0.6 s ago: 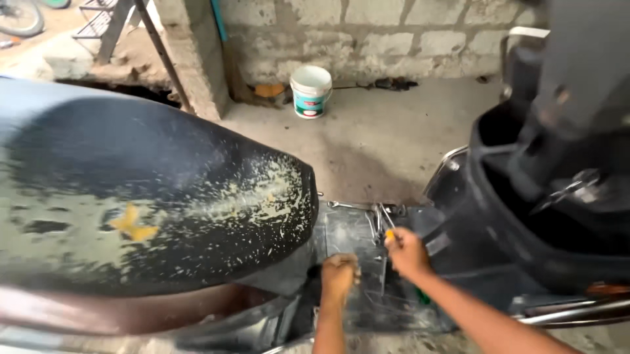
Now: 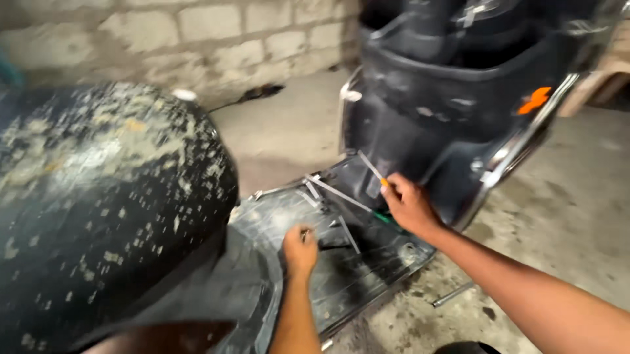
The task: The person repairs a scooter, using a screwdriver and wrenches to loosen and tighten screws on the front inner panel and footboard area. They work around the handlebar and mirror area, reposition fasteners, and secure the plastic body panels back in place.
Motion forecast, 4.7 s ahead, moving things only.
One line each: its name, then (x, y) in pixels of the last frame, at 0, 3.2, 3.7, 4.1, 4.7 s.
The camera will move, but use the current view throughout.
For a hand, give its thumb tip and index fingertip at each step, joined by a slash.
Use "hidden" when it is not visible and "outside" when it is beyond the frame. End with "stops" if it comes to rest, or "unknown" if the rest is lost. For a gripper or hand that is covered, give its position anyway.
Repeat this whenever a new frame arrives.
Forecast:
screwdriver with green handle and yellow sleeve: (386, 184) outside (363, 236) (360, 232) (354, 225)
left hand: (309, 234)/(309, 229) (374, 129)/(374, 133) (313, 233)/(311, 230) (312, 243)/(313, 235) (313, 245)/(311, 233)
right hand: (381, 186)/(385, 186) (623, 302)/(610, 291) (366, 244)/(366, 239) (363, 242)/(356, 235) (365, 238)/(357, 226)

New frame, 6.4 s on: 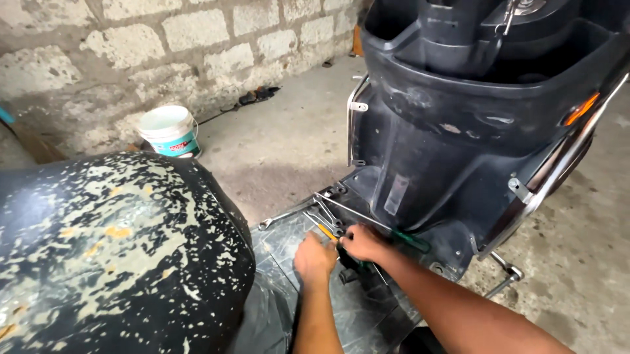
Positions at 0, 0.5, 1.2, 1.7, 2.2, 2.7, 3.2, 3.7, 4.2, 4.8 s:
left hand: (335, 242)/(318, 242) (335, 256)/(331, 254) (342, 246)/(338, 229) (408, 220)/(415, 216) (458, 188)/(462, 189) (481, 185)/(479, 189) (448, 183)/(454, 184) (546, 184)/(542, 174) (536, 187)/(536, 178) (319, 250)/(313, 244)
right hand: (340, 243)/(350, 239) (348, 227)/(351, 228) (353, 251)/(345, 240) (434, 203)/(438, 195) outside outside outside (608, 104)/(610, 102) (610, 102)/(618, 96) (364, 261)/(381, 264)

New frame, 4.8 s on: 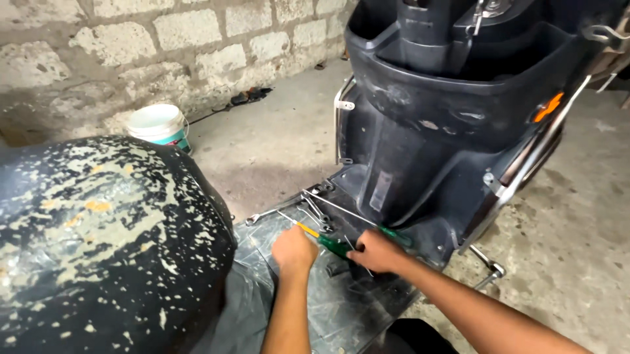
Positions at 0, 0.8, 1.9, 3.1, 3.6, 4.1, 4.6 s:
screwdriver with green handle and yellow sleeve: (313, 233) (312, 226) (331, 226) stops
small silver bolt: hidden hidden (507, 182) (604, 100) (604, 100) (608, 95) (598, 101)
chrome side guard rail: (534, 155) (534, 155) (534, 155) (567, 135) (567, 134) (570, 132) (563, 136)
left hand: (305, 242)/(299, 237) (341, 241)/(338, 234) (496, 193)/(499, 187) (557, 146)/(554, 130) stops
right hand: (349, 253)/(365, 257) (370, 233)/(367, 230) (508, 184)/(500, 183) (612, 102)/(611, 97) (607, 103)/(605, 101) (610, 98)/(608, 103) (600, 96)/(584, 103)

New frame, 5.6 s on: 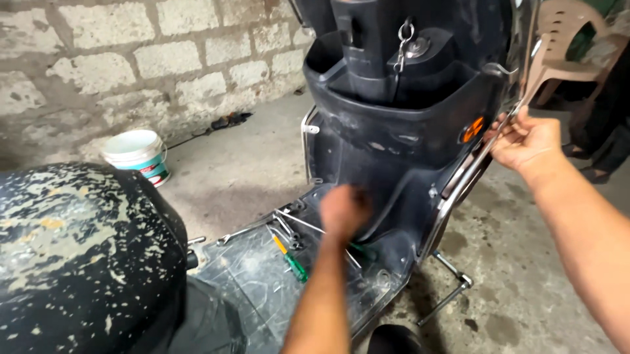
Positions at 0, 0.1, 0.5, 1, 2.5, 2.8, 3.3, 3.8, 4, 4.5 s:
screwdriver with green handle and yellow sleeve: (283, 250) (283, 250) (282, 251) (266, 258) (266, 258) (266, 258) (266, 258) (266, 258) (266, 258) hidden
chrome side guard rail: (471, 172) (469, 170) (466, 167) (459, 163) (463, 168) (460, 168) (460, 172) (463, 167) (454, 164) (433, 166)
small steel wrench: (285, 227) (285, 227) (285, 227) (285, 227) (285, 227) (285, 227) (282, 220) (278, 244) (278, 244) hidden
left hand: (359, 199)/(359, 196) (310, 214)/(307, 212) (298, 255)/(279, 254) (316, 240)/(316, 231) (288, 239)/(286, 237) (281, 260)/(282, 256) (297, 232)/(297, 228) (259, 221)/(265, 216) (242, 212)/(247, 208) (386, 179)/(396, 177)
right hand: (520, 108)/(515, 113) (520, 105)/(515, 110) (517, 97)/(511, 104) (510, 102)/(498, 107) (511, 108)/(504, 109) (508, 108)/(500, 111) (507, 108)/(498, 111) (508, 106)/(500, 109) (502, 107)/(494, 108) (481, 106)/(469, 114)

